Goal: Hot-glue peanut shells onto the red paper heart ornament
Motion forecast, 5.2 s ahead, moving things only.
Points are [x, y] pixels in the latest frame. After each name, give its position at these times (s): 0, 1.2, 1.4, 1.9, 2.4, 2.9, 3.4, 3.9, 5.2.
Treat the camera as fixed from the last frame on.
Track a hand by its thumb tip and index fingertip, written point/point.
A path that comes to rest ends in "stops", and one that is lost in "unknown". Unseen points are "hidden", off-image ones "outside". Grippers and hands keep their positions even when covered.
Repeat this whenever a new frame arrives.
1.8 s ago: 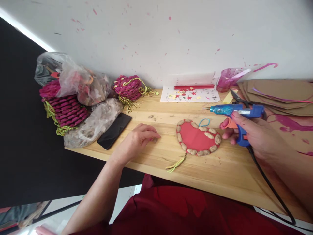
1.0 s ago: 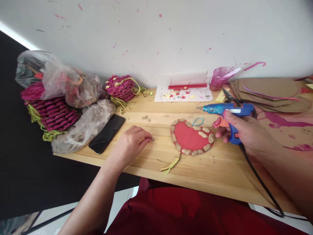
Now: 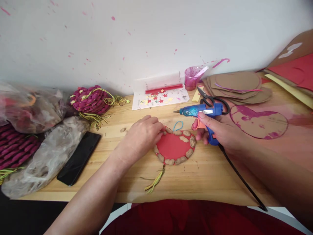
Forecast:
blue hot glue gun: [206, 114] [205, 113] [205, 114] [205, 113] [204, 114] [204, 113] [204, 114] [207, 114] [216, 124]
peanut shell piece: [164, 132] [162, 132] [161, 132] [163, 133] [162, 132] [162, 132] [163, 132] [164, 132] [161, 121]
left hand: [159, 132]/[161, 133] [156, 130]/[162, 129] [155, 127]/[159, 129] [157, 133]/[165, 132] [156, 129]/[159, 129] [157, 130]/[162, 130] [158, 132]/[163, 132] [160, 132]/[163, 134] [161, 121]/[157, 127]
right hand: [195, 113]/[195, 127] [195, 112]/[195, 126] [196, 112]/[196, 126] [196, 112]/[196, 127] [195, 113]/[195, 126] [196, 112]/[195, 127] [195, 112]/[195, 127] [197, 112]/[195, 126] [200, 134]/[194, 140]

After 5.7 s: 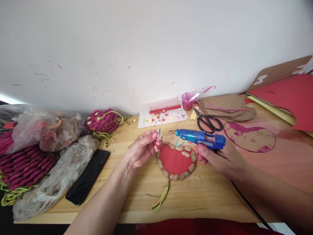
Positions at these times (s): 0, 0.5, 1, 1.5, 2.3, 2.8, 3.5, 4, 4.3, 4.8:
blue hot glue gun: [202, 140] [184, 161] [178, 167] [177, 168] [180, 169] stops
black-handled scissors: [204, 119] [204, 119] [204, 119] [204, 119] [201, 118] [196, 124] [184, 138] [185, 139] [185, 140] [190, 132]
peanut shell piece: [159, 134] [152, 130] [151, 129] [153, 132] [151, 131] [156, 133] [165, 140] [165, 141] [165, 141] [162, 137]
left hand: [159, 135]/[156, 139] [151, 131]/[149, 133] [151, 133]/[149, 133] [152, 135]/[151, 133] [150, 133]/[150, 135] [154, 134]/[153, 136] [165, 138]/[162, 142] [165, 139]/[163, 144] [166, 140]/[163, 145] [162, 137]/[160, 143]
right hand: [195, 146]/[195, 154] [190, 166]/[182, 143] [188, 173]/[180, 150] [189, 174]/[181, 152] [206, 126]/[203, 120] [191, 135]/[194, 132] [184, 143]/[185, 136] [184, 144]/[188, 139] [184, 145]/[190, 141] [190, 136]/[198, 139]

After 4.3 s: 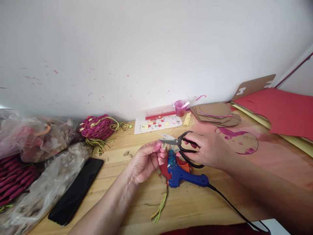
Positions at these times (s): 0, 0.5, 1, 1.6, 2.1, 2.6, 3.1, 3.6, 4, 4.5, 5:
black-handled scissors: [181, 144] [186, 137] [181, 144] [184, 145] [184, 145] [187, 134] [186, 138] [189, 143] [190, 142] [189, 143] [183, 146]
peanut shell piece: [164, 146] [161, 141] [162, 143] [165, 149] [165, 150] [161, 143] [160, 142] [175, 155] [178, 152] [177, 152] [162, 141]
left hand: [165, 144]/[162, 150] [161, 142]/[159, 148] [163, 144]/[161, 147] [165, 150]/[163, 151] [165, 150]/[162, 151] [161, 145]/[159, 148] [160, 143]/[158, 146] [176, 158]/[174, 157] [178, 155]/[176, 152] [181, 158]/[178, 154] [164, 144]/[161, 142]
right hand: [181, 149]/[187, 146] [186, 141]/[194, 143] [182, 148]/[186, 143] [184, 147]/[189, 146] [186, 146]/[191, 145] [187, 138]/[196, 140] [186, 143]/[195, 145] [179, 161]/[178, 152] [176, 154]/[181, 149] [174, 152]/[181, 154] [179, 154]/[190, 153]

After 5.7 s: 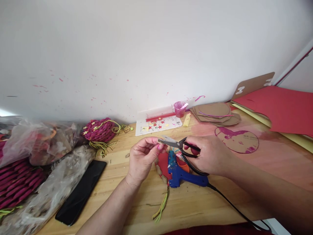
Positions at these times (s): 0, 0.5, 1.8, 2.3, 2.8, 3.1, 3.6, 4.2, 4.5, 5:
black-handled scissors: [182, 146] [183, 147] [203, 127] [198, 127] stops
peanut shell piece: [162, 142] [161, 143] [162, 142] [170, 149] [176, 154] [175, 156] [174, 155] [173, 154] [155, 139] [149, 134]
left hand: [163, 145]/[160, 143] [163, 144]/[160, 144] [165, 146]/[161, 144] [170, 154]/[168, 151] [176, 158]/[175, 153] [176, 157]/[175, 157] [177, 163]/[175, 158] [173, 157]/[172, 155] [155, 140]/[154, 142] [149, 135]/[149, 139]
right hand: [180, 153]/[189, 153] [182, 151]/[191, 153] [204, 128]/[210, 132] [193, 130]/[194, 131] [179, 152]/[178, 151] [179, 155]/[176, 155] [180, 157]/[173, 160] [181, 150]/[177, 151] [182, 171]/[184, 161] [192, 193]/[185, 171]

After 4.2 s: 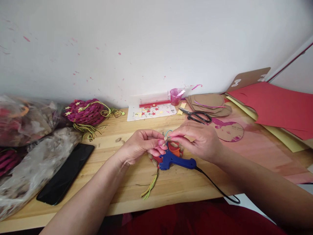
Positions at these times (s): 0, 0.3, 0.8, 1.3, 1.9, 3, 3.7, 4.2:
blue hot glue gun: [170, 159] [170, 159] [170, 157] [175, 148] [200, 108] [188, 123] stops
peanut shell piece: [166, 139] [149, 123] [142, 117] [143, 119] [143, 118] [151, 124] stops
left hand: [166, 142]/[164, 140] [149, 123]/[147, 126] [143, 119]/[141, 123] [142, 119]/[141, 124] [144, 120]/[142, 123] [150, 125]/[148, 130] stops
right hand: [174, 135]/[170, 136] [172, 155]/[176, 147] [179, 175]/[175, 155] [186, 151]/[173, 144] [192, 114]/[189, 119] [182, 131]/[174, 133] [181, 132]/[189, 143] [181, 130]/[186, 144]

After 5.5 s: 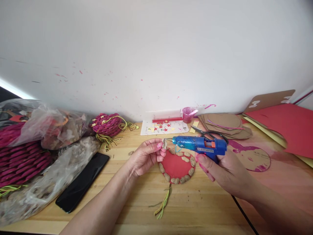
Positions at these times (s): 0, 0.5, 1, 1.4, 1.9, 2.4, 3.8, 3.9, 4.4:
blue hot glue gun: [202, 146] [201, 146] [201, 149] [199, 151] [199, 151] [199, 151] [192, 141] stops
peanut shell piece: [164, 143] [164, 143] [161, 141] [161, 141] [161, 141] [161, 141] [168, 153] stops
left hand: [164, 145]/[162, 147] [164, 145]/[162, 147] [162, 143]/[159, 145] [162, 142]/[158, 145] [161, 143]/[158, 145] [161, 142]/[157, 146] [167, 158]/[169, 154] [166, 157]/[169, 154] [166, 154]/[170, 154]
right hand: [195, 154]/[206, 170] [195, 153]/[207, 170] [195, 156]/[207, 172] [194, 159]/[201, 171] [193, 159]/[205, 174] [193, 159]/[205, 173] [186, 145]/[188, 151] [186, 145]/[188, 152] [184, 145]/[190, 156]

